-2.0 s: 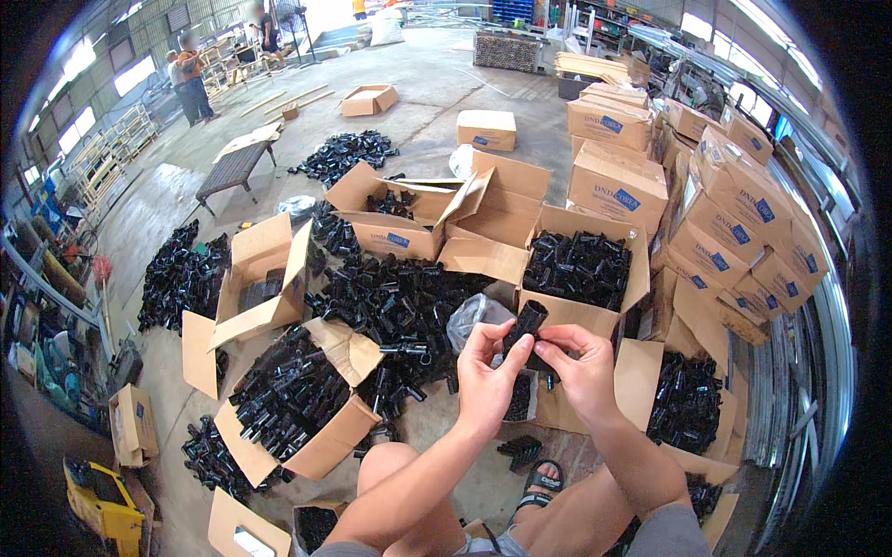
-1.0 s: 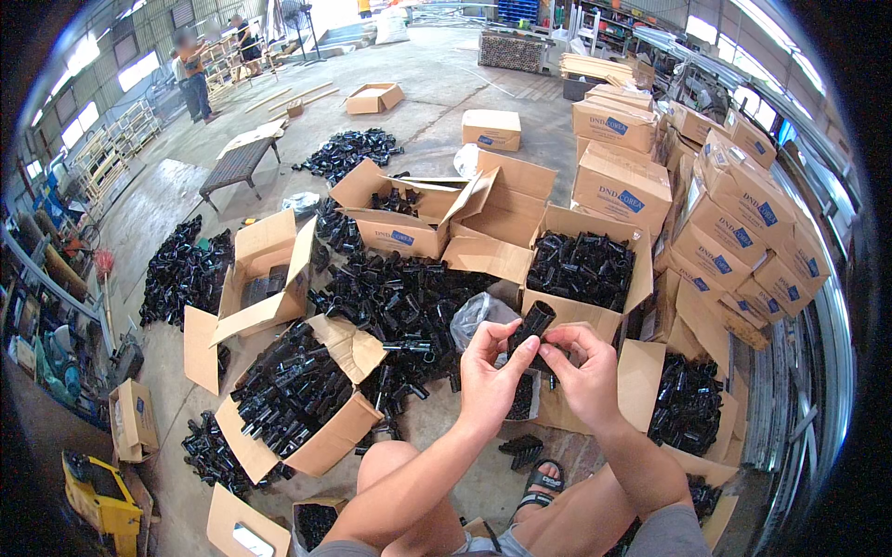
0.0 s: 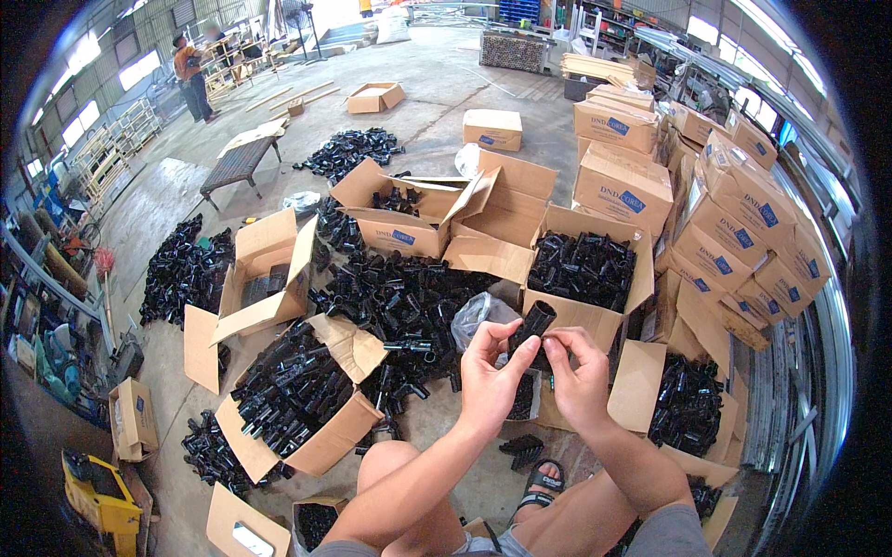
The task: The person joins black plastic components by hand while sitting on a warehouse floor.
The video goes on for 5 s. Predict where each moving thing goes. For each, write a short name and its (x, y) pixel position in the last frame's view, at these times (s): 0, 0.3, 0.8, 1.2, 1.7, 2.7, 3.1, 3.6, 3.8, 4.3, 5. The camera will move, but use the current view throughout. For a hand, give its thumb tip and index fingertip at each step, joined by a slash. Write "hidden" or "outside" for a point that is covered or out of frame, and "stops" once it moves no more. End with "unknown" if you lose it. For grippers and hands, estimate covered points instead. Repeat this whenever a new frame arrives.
black plastic pipe joint: (532, 331) (533, 332) (532, 331) (533, 331) (533, 331) (528, 349) (519, 327) (468, 311) (464, 308) (459, 303) (483, 311)
left hand: (535, 339)/(522, 332) (536, 340)/(521, 333) (536, 340)/(521, 334) (534, 342)/(521, 333) (535, 339)/(522, 331) (527, 348)/(524, 330) (509, 322)/(503, 316) (452, 295)/(454, 300) (449, 295)/(451, 300) (430, 293)/(445, 298) (454, 303)/(467, 304)
right hand: (549, 343)/(550, 339) (547, 344)/(550, 338) (543, 345)/(547, 336) (545, 344)/(548, 336) (543, 345)/(548, 335) (547, 367)/(545, 348) (562, 328)/(553, 323) (483, 405)/(487, 399) (485, 401)/(489, 399) (502, 343)/(510, 339) (505, 332)/(514, 326)

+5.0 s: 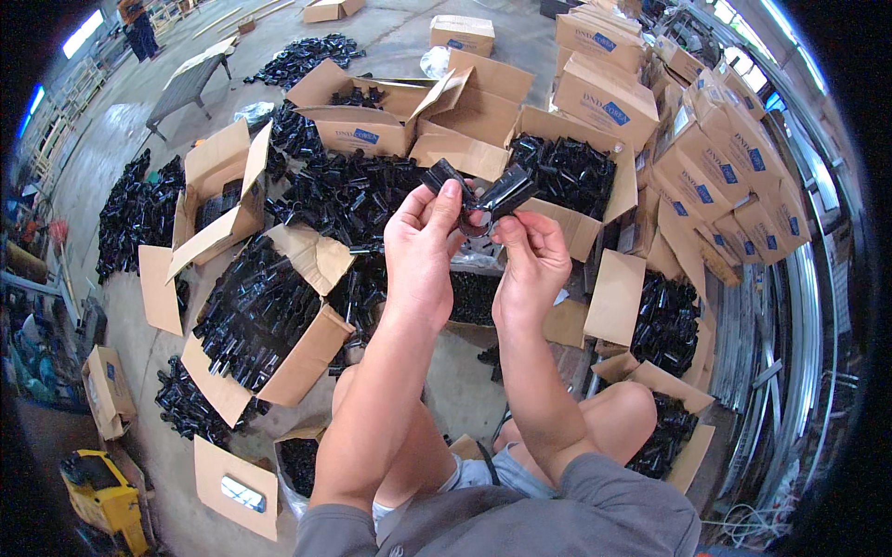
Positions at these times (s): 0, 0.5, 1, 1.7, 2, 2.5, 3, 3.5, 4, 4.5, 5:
black plastic pipe joint: (479, 195) (490, 199) (509, 202) (536, 220) (547, 232) (552, 240) (551, 243) (528, 248) (492, 245) (479, 208) (487, 206)
left hand: (447, 183)/(461, 186) (473, 187)/(471, 178) (493, 194)/(484, 178) (522, 232)/(509, 180) (535, 249)/(519, 189) (540, 258)/(527, 196) (539, 261)/(530, 199) (524, 248)/(519, 220) (481, 223)/(481, 220) (459, 199)/(463, 207) (470, 196)/(472, 205)
right hand: (505, 220)/(514, 214) (519, 221)/(518, 213) (533, 227)/(530, 204) (536, 242)/(540, 218) (553, 265)/(554, 236) (561, 268)/(557, 246) (560, 271)/(553, 237) (526, 252)/(520, 238) (502, 226)/(503, 217) (486, 316)/(486, 311) (485, 305)/(483, 299)

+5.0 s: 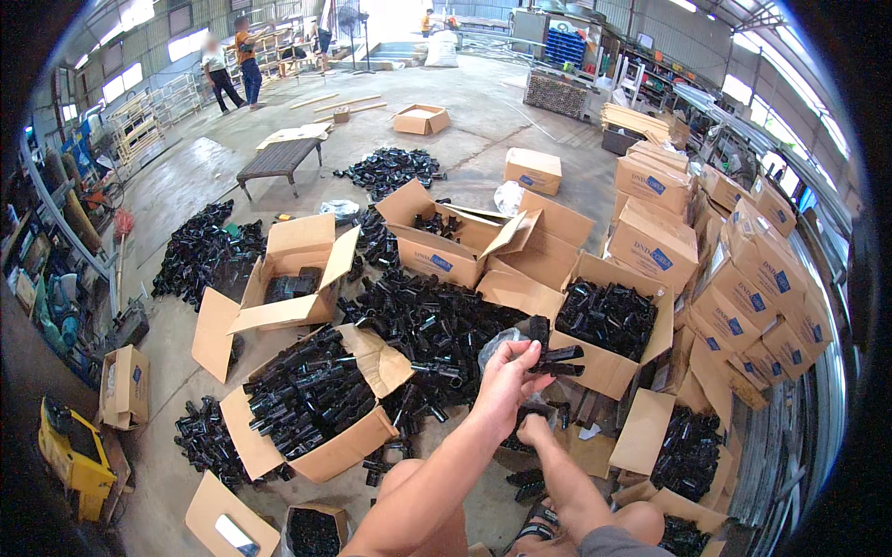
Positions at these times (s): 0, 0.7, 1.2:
black plastic pipe joint: (548, 352) (575, 353) (576, 355)
left hand: (536, 343)/(536, 350) (572, 363)/(562, 350) (574, 370)/(562, 356)
right hand: (525, 433)/(524, 428) (590, 371)/(591, 361) (587, 372)/(589, 365)

